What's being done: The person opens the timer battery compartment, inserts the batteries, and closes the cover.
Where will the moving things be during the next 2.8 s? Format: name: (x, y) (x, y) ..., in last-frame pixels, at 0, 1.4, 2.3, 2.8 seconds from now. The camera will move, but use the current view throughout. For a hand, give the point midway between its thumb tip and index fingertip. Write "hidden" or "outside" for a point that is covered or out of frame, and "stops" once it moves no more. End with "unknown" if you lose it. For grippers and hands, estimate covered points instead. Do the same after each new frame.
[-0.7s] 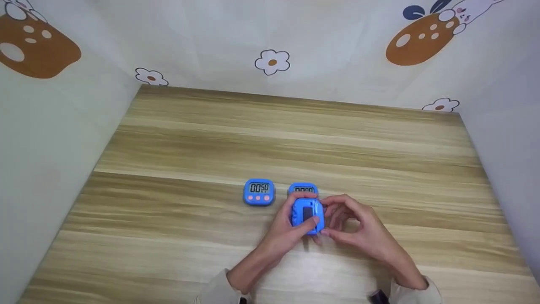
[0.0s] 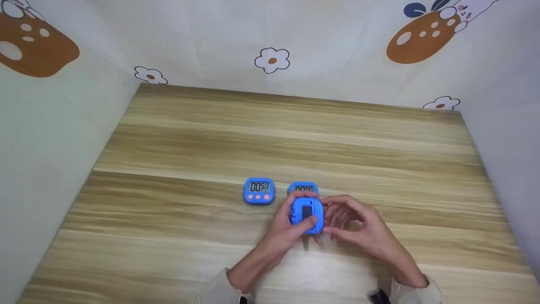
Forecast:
blue digital timer: (307, 216) (312, 211) (316, 215) (318, 212)
left hand: (312, 207) (313, 213) (316, 219) (315, 214)

